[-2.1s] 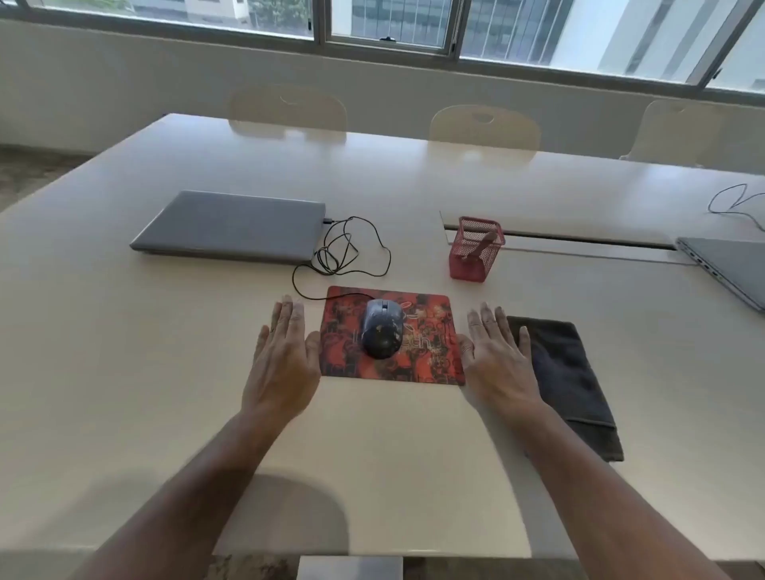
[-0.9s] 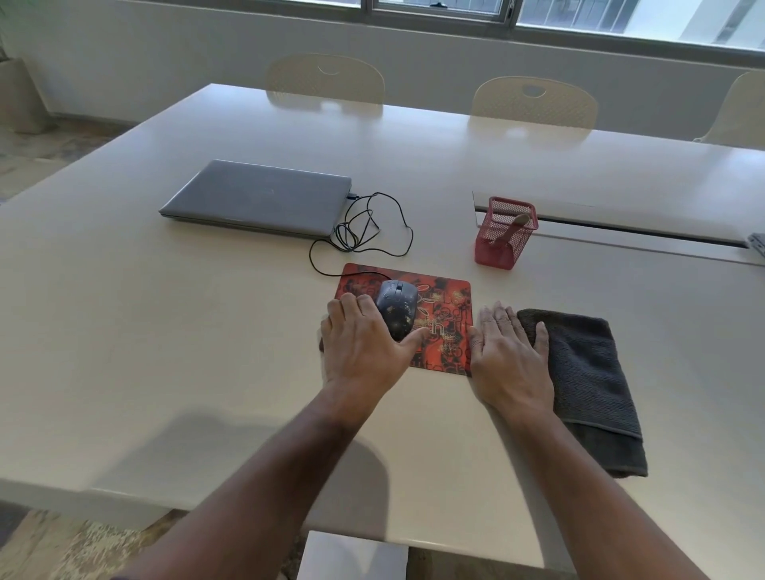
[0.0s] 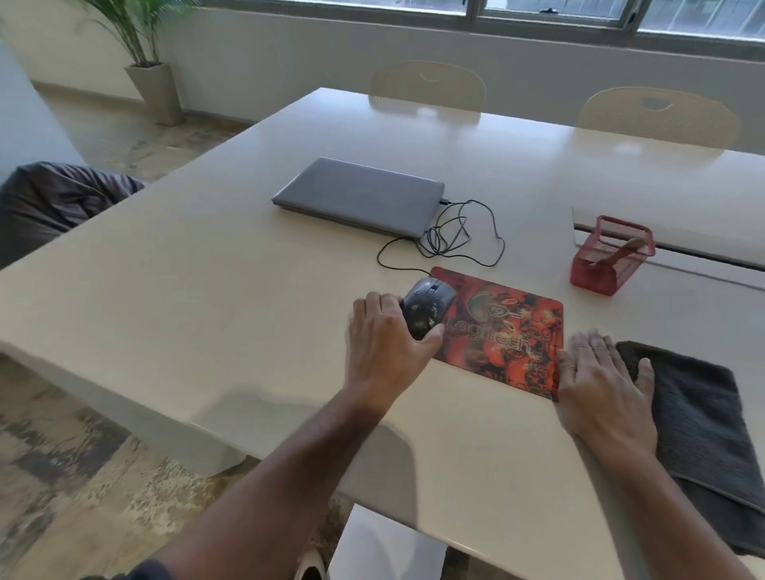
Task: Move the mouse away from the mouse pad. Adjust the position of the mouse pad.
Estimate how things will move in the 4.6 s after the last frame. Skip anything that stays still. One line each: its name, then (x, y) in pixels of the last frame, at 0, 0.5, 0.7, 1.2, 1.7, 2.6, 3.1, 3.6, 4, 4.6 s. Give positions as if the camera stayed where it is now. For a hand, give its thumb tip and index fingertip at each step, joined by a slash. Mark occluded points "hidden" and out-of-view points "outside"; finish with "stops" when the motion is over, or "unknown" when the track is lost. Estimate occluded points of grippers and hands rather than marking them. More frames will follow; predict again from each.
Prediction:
black wired mouse: (427, 306) (323, 327) (294, 327) (282, 330) stops
red and black Logitech mouse pad: (493, 331) (493, 331) (493, 331) (493, 331) (493, 331) (487, 325) (481, 340) (466, 386) (462, 393) (475, 402)
left hand: (436, 327)/(398, 309) (337, 347)/(302, 335) (309, 345)/(273, 336) (298, 346)/(262, 340) (304, 343)/(241, 316) (410, 344)/(414, 336) (400, 356)/(398, 362) (375, 410)/(371, 417) (370, 427)/(368, 425) (457, 346)/(462, 337)
right hand: (570, 350)/(581, 332) (566, 351)/(581, 332) (565, 351)/(580, 333) (567, 352)/(582, 333) (569, 350)/(580, 333) (559, 396)/(556, 389) (564, 411)/(556, 416) (555, 487)/(547, 483) (553, 497)/(544, 491) (594, 398)/(582, 400)

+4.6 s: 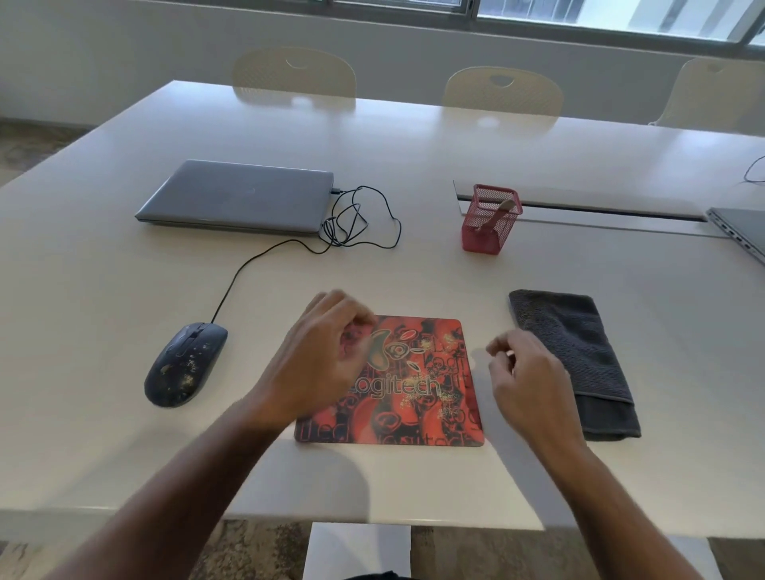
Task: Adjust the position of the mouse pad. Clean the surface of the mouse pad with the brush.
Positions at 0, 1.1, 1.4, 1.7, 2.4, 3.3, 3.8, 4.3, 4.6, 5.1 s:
small wooden-handled brush: (495, 218) (498, 211) (497, 209) (501, 203) (506, 187) (410, 316) (421, 322) (439, 326) (465, 307) (468, 317)
left hand: (373, 334)/(377, 324) (477, 244)/(487, 196) (478, 246)/(486, 196) (478, 247)/(486, 199) (422, 256)/(421, 206) (305, 339)/(315, 306) stops
right hand: (500, 349)/(491, 353) (507, 203)/(494, 201) (509, 202)/(494, 204) (514, 196)/(500, 196) (537, 182)/(518, 177) (417, 310)/(408, 296) (423, 315)/(423, 324) (441, 310)/(437, 323) (461, 296)/(458, 307) (469, 298)/(467, 312)

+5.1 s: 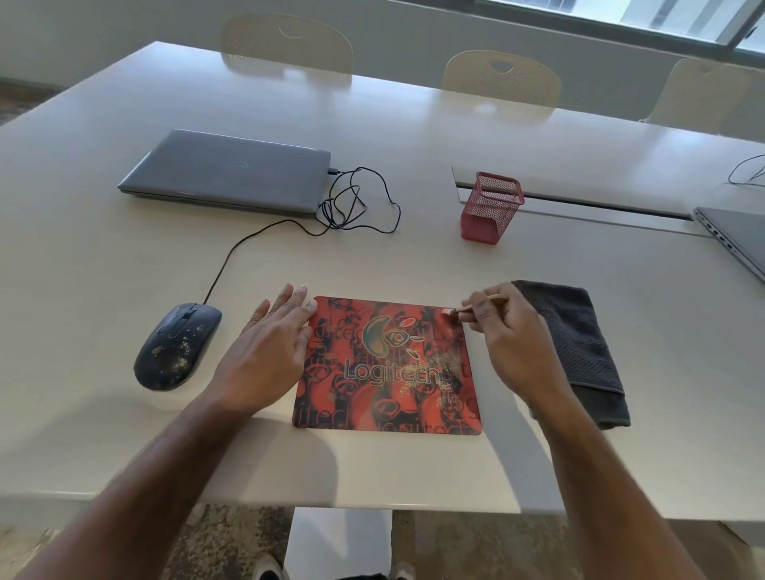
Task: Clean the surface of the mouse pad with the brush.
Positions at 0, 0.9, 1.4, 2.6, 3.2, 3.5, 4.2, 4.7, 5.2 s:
small wooden-handled brush: (473, 306) (473, 316) (465, 318) (460, 347) (464, 309) (434, 322) (458, 303) (422, 320) (418, 325)
right hand: (476, 287)/(471, 301) (476, 300)/(473, 313) (470, 301)/(465, 314) (468, 310)/(465, 331) (473, 290)/(467, 304) (447, 294)/(443, 310) (458, 286)/(456, 297) (427, 311)/(428, 322) (421, 307)/(423, 323)

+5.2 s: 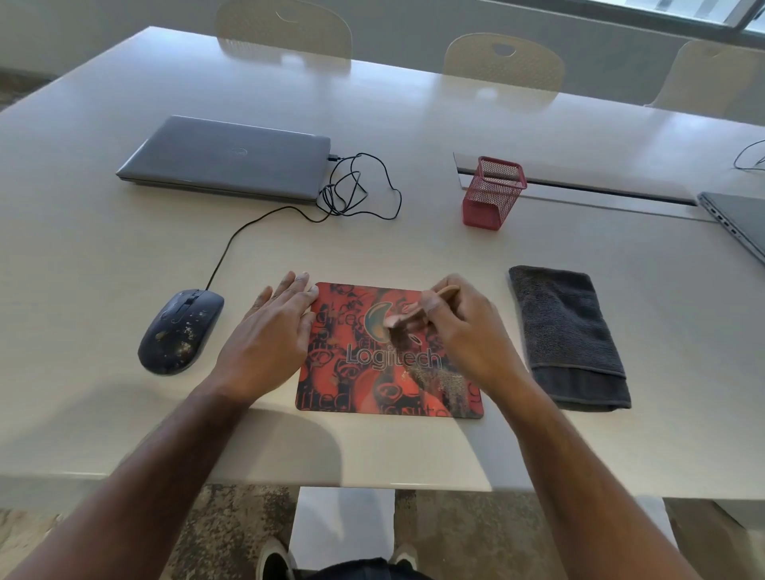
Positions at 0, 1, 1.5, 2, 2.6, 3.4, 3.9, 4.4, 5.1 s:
small wooden-handled brush: (420, 309) (456, 363) (470, 374) (484, 361) (498, 338) (491, 306) (450, 319) (453, 299) (426, 308)
right hand: (422, 291)/(424, 307) (457, 347)/(454, 357) (474, 358)/(466, 365) (484, 336)/(485, 353) (505, 323)/(500, 337) (496, 290)/(492, 303) (459, 268)/(455, 289) (461, 275)/(456, 288) (433, 289)/(432, 305)

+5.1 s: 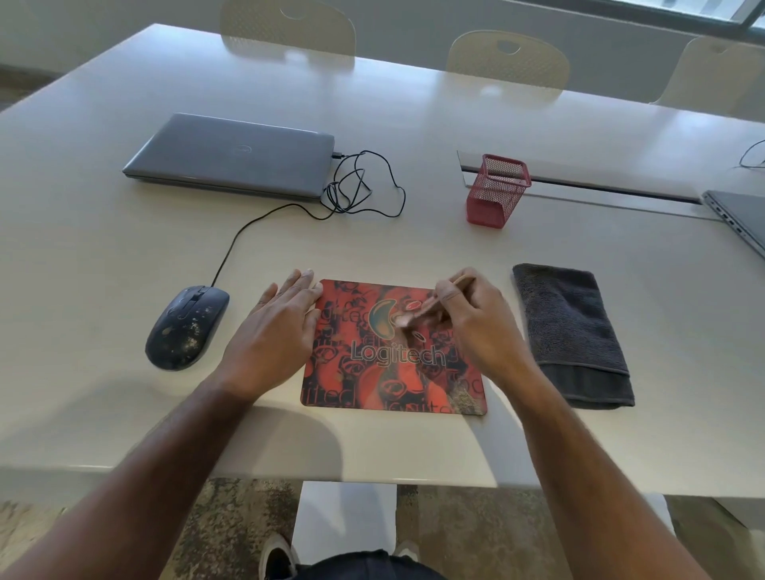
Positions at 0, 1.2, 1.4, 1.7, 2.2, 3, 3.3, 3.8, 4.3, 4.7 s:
small wooden-handled brush: (430, 305) (487, 309) (491, 348) (464, 343) (460, 367) (520, 379) (498, 368) (500, 368) (500, 381) (506, 377)
right hand: (438, 286)/(437, 302) (495, 298)/(493, 312) (493, 318)/(497, 338) (474, 328)/(470, 341) (475, 353)/(472, 362) (518, 351)/(520, 361) (499, 351)/(503, 364) (503, 348)/(509, 366) (501, 358)/(504, 374) (504, 357)/(506, 371)

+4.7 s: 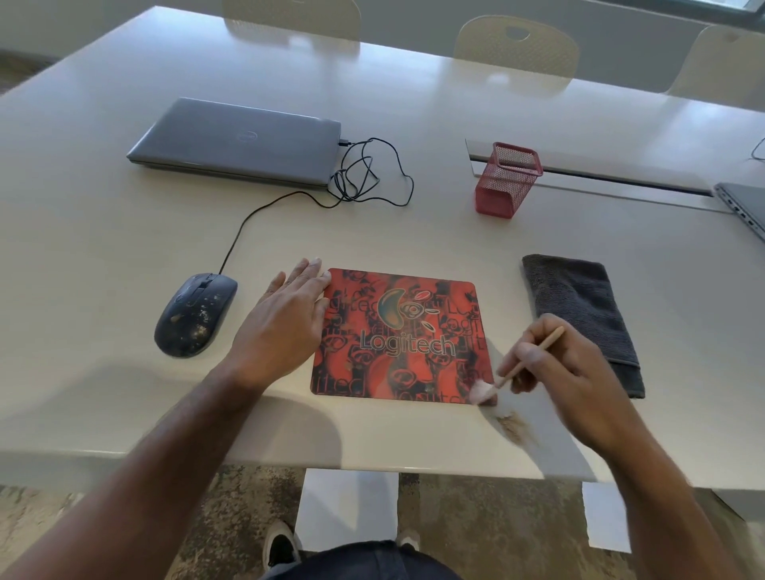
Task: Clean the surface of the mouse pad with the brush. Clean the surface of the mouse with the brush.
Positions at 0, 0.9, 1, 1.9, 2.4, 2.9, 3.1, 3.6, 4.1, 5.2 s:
small wooden-handled brush: (518, 367) (378, 288) (347, 282) (235, 282) (231, 291) (201, 315) (208, 331) (179, 361) (226, 324) (248, 274)
left hand: (321, 295)/(326, 266) (229, 287)/(218, 233) (209, 300)/(194, 235) (186, 366)/(194, 260) stops
right hand: (516, 347)/(517, 361) (382, 275)/(380, 283) (356, 268)/(355, 276) (248, 268)/(244, 281) (240, 278)/(238, 291) (208, 312)/(210, 317) (217, 322)/(217, 323) (189, 364)/(186, 362) (243, 309)/(241, 311) (260, 256)/(255, 266)

